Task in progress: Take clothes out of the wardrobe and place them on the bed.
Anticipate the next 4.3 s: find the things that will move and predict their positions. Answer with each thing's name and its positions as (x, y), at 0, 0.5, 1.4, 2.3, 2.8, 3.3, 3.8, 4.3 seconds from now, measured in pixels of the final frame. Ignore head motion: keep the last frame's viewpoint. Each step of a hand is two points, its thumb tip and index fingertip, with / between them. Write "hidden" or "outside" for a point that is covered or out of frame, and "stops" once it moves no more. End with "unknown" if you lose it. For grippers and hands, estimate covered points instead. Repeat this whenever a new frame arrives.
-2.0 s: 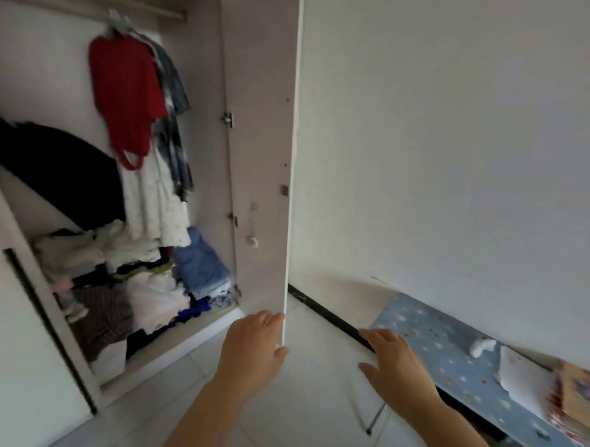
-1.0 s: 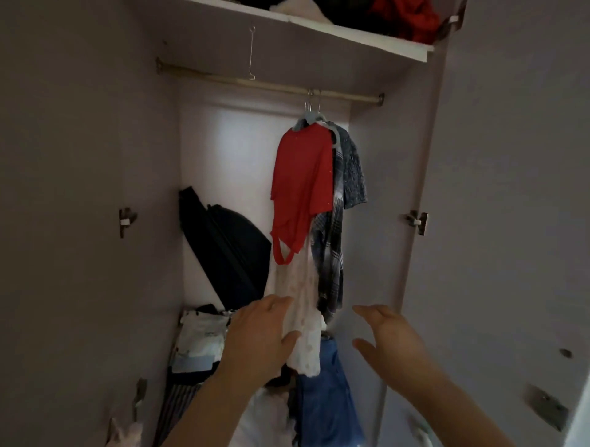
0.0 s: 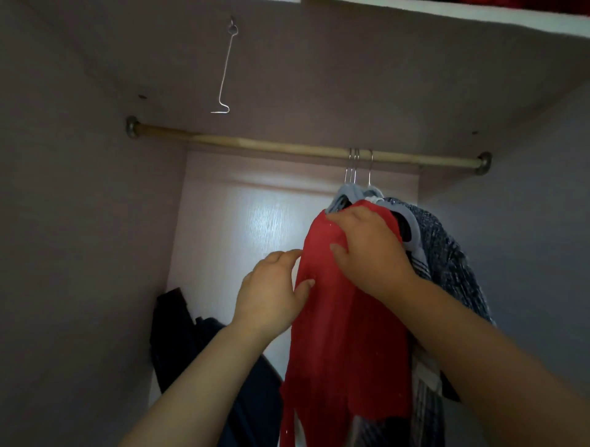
red top on hanger: (348, 323) (358, 288) (342, 350) hidden hidden hidden hidden hidden
left hand: (314, 273)/(303, 239) (313, 232)/(307, 207) (323, 268)/(325, 246) unknown
right hand: (333, 239)/(324, 208) (351, 202)/(356, 183) (357, 270)/(357, 250) unknown

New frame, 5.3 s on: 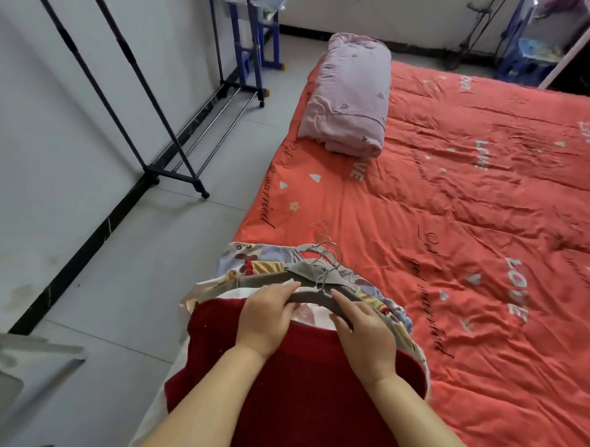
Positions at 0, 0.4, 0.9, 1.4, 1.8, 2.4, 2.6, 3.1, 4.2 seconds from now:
red top on hanger: (304, 387) (293, 386) (241, 436) stops
left hand: (295, 302)/(298, 282) (289, 322)/(287, 296) (187, 359)/(186, 323) unknown
right hand: (330, 313)/(331, 284) (323, 343)/(319, 319) (244, 357)/(236, 320) unknown

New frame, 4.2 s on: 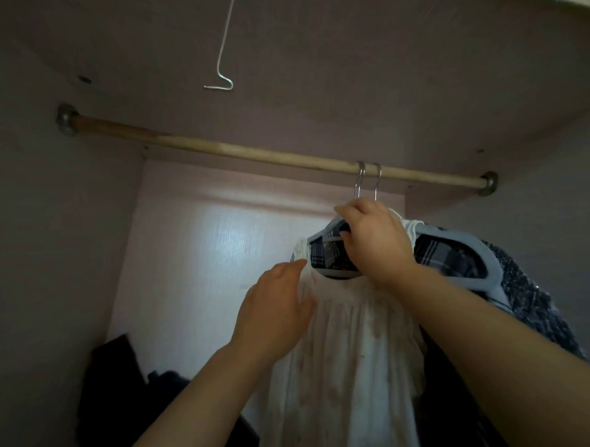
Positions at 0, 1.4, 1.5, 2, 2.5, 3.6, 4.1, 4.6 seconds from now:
white floral dress on hanger: (346, 369) outside outside hidden hidden hidden hidden hidden
left hand: (317, 283)/(306, 241) outside/(354, 446) outside unknown
right hand: (349, 227)/(337, 199) outside outside unknown

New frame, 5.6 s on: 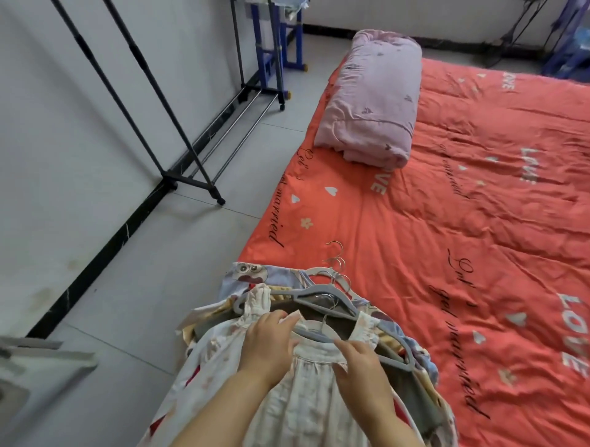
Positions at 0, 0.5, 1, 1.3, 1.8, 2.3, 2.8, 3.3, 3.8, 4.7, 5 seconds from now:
white floral dress on hanger: (300, 406) outside stops
left hand: (299, 326)/(300, 299) outside unknown
right hand: (336, 370)/(331, 341) outside/(86, 434) unknown

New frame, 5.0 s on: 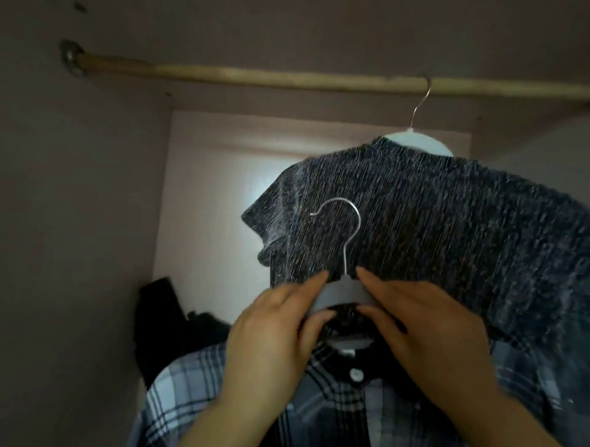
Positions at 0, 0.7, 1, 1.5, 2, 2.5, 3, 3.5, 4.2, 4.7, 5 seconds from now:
plaid shirt on hanger: (350, 410) outside hidden hidden hidden hidden hidden hidden hidden hidden hidden

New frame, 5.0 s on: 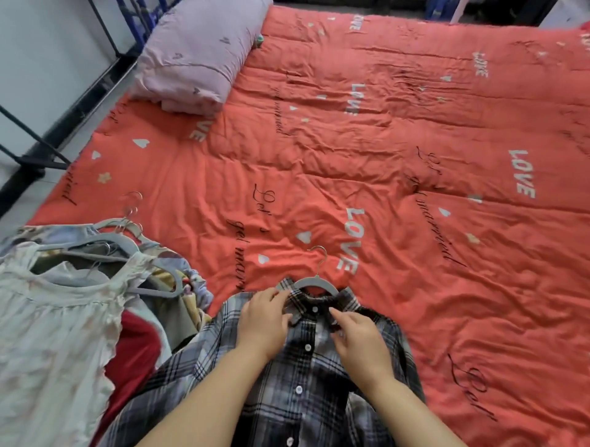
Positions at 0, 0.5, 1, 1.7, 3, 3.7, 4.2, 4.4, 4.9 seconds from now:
plaid shirt on hanger: (300, 387) (275, 446) (275, 446) hidden hidden hidden hidden hidden hidden
left hand: (291, 304)/(290, 278) (248, 346)/(243, 307) unknown
right hand: (331, 327)/(331, 300) (298, 361)/(297, 323) outside unknown

